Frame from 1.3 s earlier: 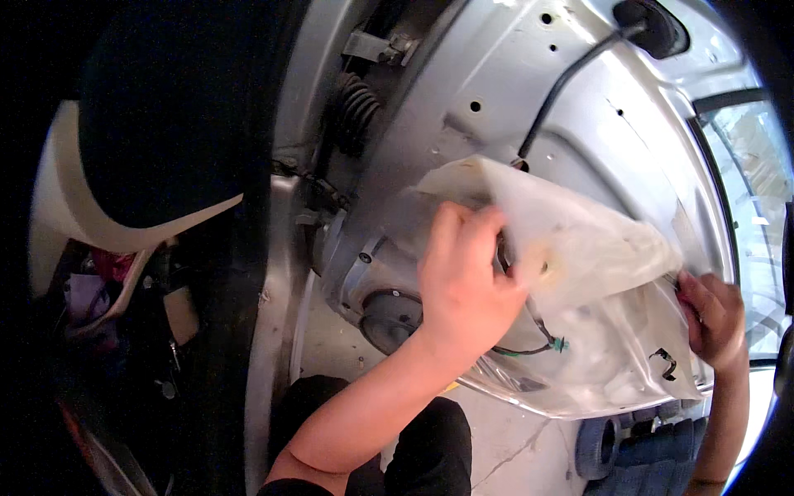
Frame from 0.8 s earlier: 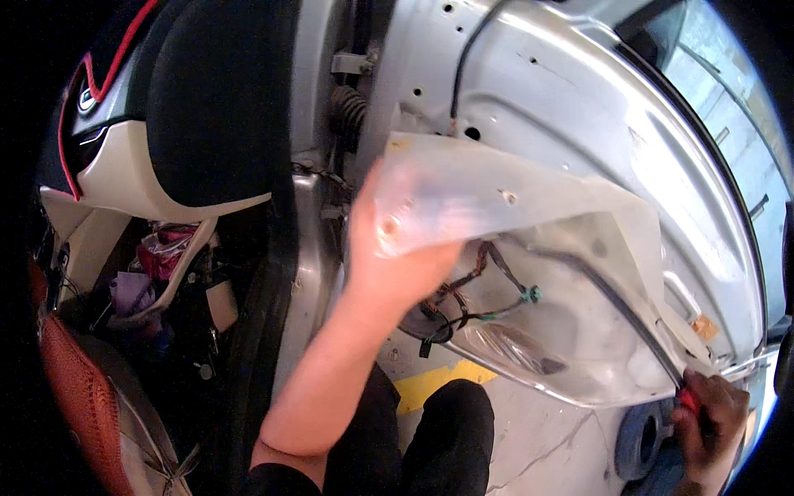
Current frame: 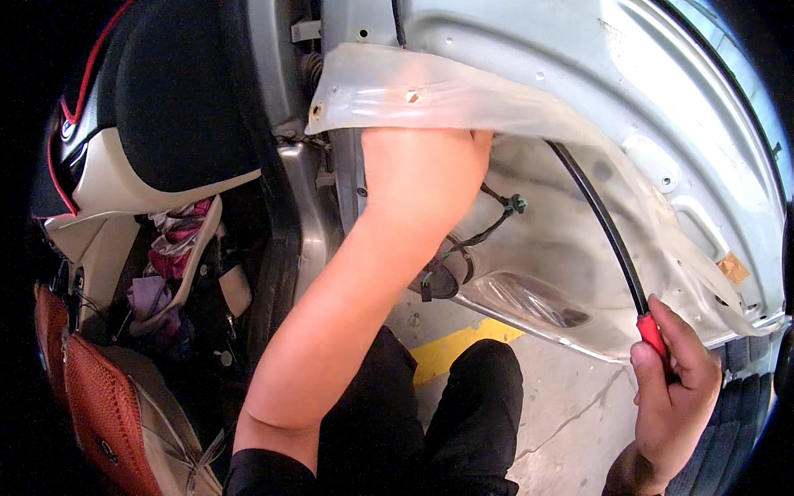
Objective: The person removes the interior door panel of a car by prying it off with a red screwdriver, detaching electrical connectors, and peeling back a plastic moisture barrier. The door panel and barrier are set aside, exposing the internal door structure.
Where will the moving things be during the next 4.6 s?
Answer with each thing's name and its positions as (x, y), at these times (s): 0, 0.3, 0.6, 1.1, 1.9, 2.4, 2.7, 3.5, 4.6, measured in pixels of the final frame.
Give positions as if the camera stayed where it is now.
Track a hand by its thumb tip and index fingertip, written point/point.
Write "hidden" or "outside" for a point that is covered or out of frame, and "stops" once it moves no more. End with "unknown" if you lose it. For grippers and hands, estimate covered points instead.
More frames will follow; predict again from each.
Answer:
translucent plastic moisture barrier: (571, 174) (555, 187) (546, 227) (543, 192) (504, 274) (537, 261) (590, 241) (553, 305) (529, 314)
black cable with red end: (605, 221) (607, 235) (606, 188) (565, 182) hidden hidden hidden hidden hidden
wiring harness with connectors: (488, 217) (488, 217) (488, 217) (488, 217) (488, 217) (488, 217) (488, 217) (488, 217) (426, 227)
left hand: (479, 124)/(462, 111) (467, 118)/(457, 107) (481, 106)/(463, 82) (472, 114)/(465, 89) (450, 228)/(430, 198) (403, 317)/(398, 280) (374, 233)/(361, 124) (365, 310)/(379, 313) (397, 354)/(403, 344)
right hand: (637, 358)/(654, 309) (631, 357)/(644, 308) (633, 344)/(651, 301) (594, 323)/(603, 284) (632, 367)/(635, 350) (516, 444)/(520, 443) (497, 448)/(500, 446) (637, 466)/(656, 433) (475, 224)/(441, 206)

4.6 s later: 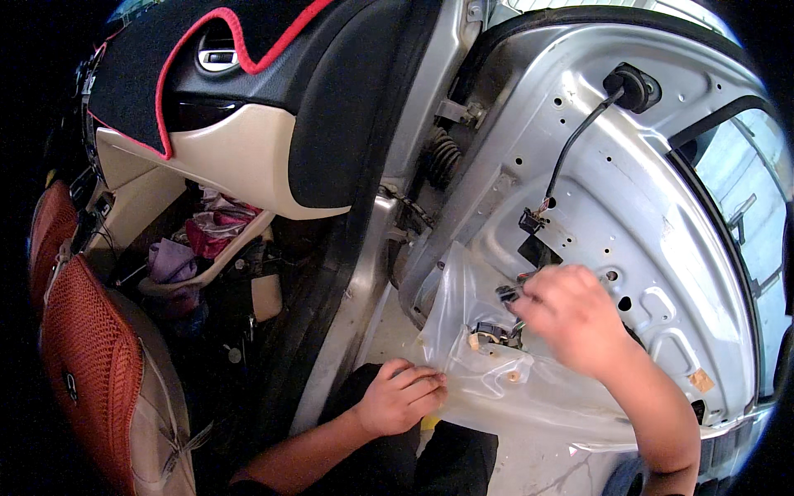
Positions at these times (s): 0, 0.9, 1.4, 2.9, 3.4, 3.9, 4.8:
translucent plastic moisture barrier: (546, 391) (546, 390) (580, 380) (592, 424) (603, 430) (667, 429) (599, 409)
wiring harness with connectors: (511, 316) (541, 324) (519, 317) stops
left hand: (433, 402)/(441, 394) (435, 423)/(437, 399) (449, 274)/(448, 277) (377, 333)/(368, 345) (397, 348)/(384, 346) (594, 479)/(609, 417) (652, 445)/(668, 433)
right hand: (538, 321)/(522, 303) (576, 337)/(560, 329) (596, 439)/(626, 386) (743, 419)/(724, 424) (716, 440)/(704, 455) (696, 435)/(696, 434) (689, 428)/(689, 421)

